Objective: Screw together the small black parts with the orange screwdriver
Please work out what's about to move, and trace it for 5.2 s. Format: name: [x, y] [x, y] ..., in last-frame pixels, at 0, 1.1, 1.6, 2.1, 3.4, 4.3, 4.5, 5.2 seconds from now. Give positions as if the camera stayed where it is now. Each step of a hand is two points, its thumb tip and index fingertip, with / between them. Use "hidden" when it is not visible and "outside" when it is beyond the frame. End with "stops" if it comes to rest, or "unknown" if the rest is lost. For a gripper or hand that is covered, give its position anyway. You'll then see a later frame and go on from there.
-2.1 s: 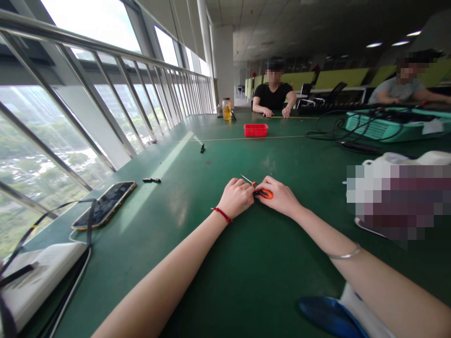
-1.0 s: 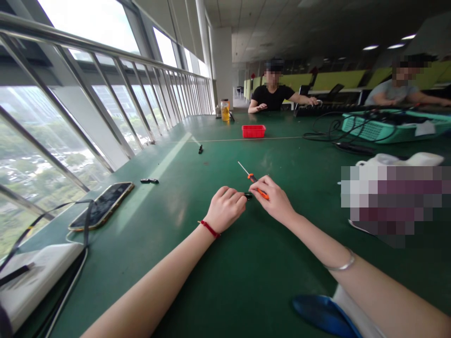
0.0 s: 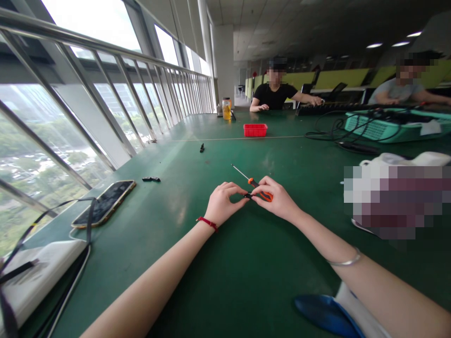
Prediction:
orange and black screwdriver: [256, 186] [268, 180] [268, 180] [266, 181] [268, 181] [276, 181] stops
small black plastic part: [247, 195] [155, 194] [148, 203] [149, 203] [181, 203] [240, 190] stops
left hand: [247, 199]/[246, 195] [161, 198]/[158, 199] [145, 202]/[141, 202] [145, 206]/[144, 204] [188, 203]/[189, 202] [243, 193]/[245, 190] stops
right hand: [253, 198]/[252, 197] [265, 187]/[262, 189] [265, 187]/[263, 190] [265, 188]/[263, 191] [265, 187]/[263, 181] [269, 178]/[277, 182] [267, 180]/[275, 184] [266, 180]/[274, 182]

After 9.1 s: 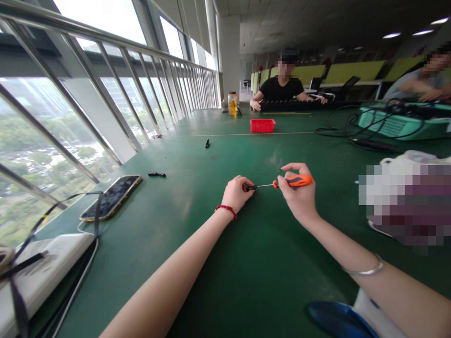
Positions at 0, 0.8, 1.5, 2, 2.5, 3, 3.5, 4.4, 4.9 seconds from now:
orange and black screwdriver: [287, 182] [289, 185] [284, 176] [284, 175] [283, 175] [285, 177] [287, 178] [280, 182] [264, 162]
right hand: [278, 178]/[284, 173] [278, 176]/[284, 176] [275, 182]/[286, 168] [274, 180]/[287, 166] [273, 181]/[285, 167] [273, 181]/[284, 170] [280, 175]/[285, 179] [273, 181]/[278, 184] [261, 160]/[266, 153]

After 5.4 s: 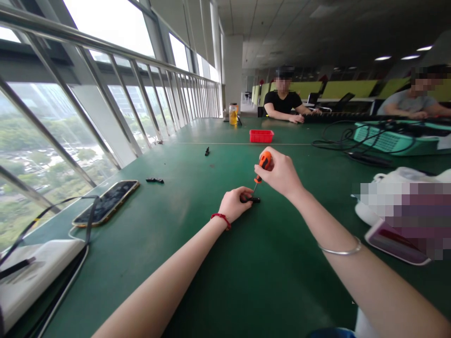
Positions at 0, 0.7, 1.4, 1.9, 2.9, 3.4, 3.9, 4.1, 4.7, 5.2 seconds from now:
orange and black screwdriver: [261, 171] [265, 170] [263, 173] [265, 173] [265, 173] [263, 172] [265, 175] [264, 172] [264, 172] [261, 183]
right hand: [257, 168]/[264, 166] [261, 158]/[271, 165] [259, 164]/[262, 165] [261, 161]/[265, 163] [261, 162]/[263, 165] [258, 167]/[262, 162] [259, 164]/[264, 168] [258, 168]/[262, 164] [259, 166]/[262, 163] [250, 170]/[259, 179]

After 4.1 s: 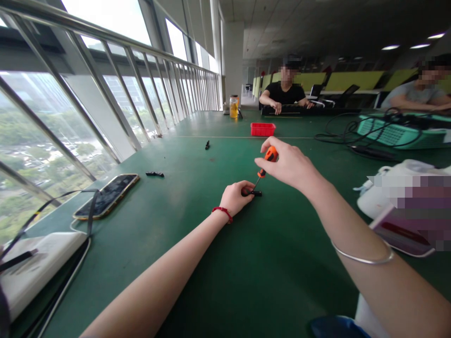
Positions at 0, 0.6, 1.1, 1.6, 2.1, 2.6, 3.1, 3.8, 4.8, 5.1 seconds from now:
orange and black screwdriver: [266, 164] [266, 165] [263, 176] [308, 134] [269, 184] [263, 182] [265, 181] [267, 186] stops
small black plastic part: [252, 192] [252, 192] [252, 193] [253, 192] [256, 192] [255, 191] [258, 191] [261, 193] [259, 195] [258, 195]
right hand: [260, 160]/[264, 156] [261, 159]/[264, 155] [252, 163]/[260, 172] [300, 135]/[288, 142] [265, 193]/[262, 186] [265, 192]/[260, 190] [267, 191]/[263, 190] [267, 196]/[264, 193] [265, 198]/[264, 196] [264, 199]/[263, 196]

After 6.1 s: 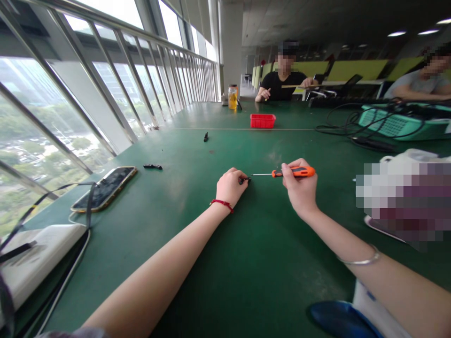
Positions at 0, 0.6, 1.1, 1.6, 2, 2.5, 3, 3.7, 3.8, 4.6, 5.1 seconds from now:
orange and black screwdriver: [288, 173] [284, 175] [283, 174] [283, 177] [282, 180] [281, 183] [280, 186] [280, 177] [274, 179] [269, 181] [277, 178]
small black plastic part: [245, 179] [245, 180] [245, 180] [246, 180] [246, 180] [246, 181] [246, 180] [245, 181] [246, 180] [254, 182] [248, 182]
left hand: [245, 181]/[247, 182] [245, 182]/[248, 183] [245, 182]/[247, 183] [245, 182]/[248, 182] [246, 183]/[248, 183] [246, 183]/[248, 183] [246, 182]/[248, 182] [247, 182]/[249, 182] [247, 181]/[249, 182] [256, 184]/[257, 183] [250, 184]/[251, 182]
right hand: [282, 166]/[288, 174] [279, 168]/[285, 177] [276, 172]/[287, 167] [274, 174]/[281, 168] [272, 173]/[277, 173] [269, 177]/[276, 173] [269, 181]/[273, 174] [270, 178]/[268, 177] [266, 182]/[264, 179] [263, 186]/[261, 183] [269, 183]/[268, 181]

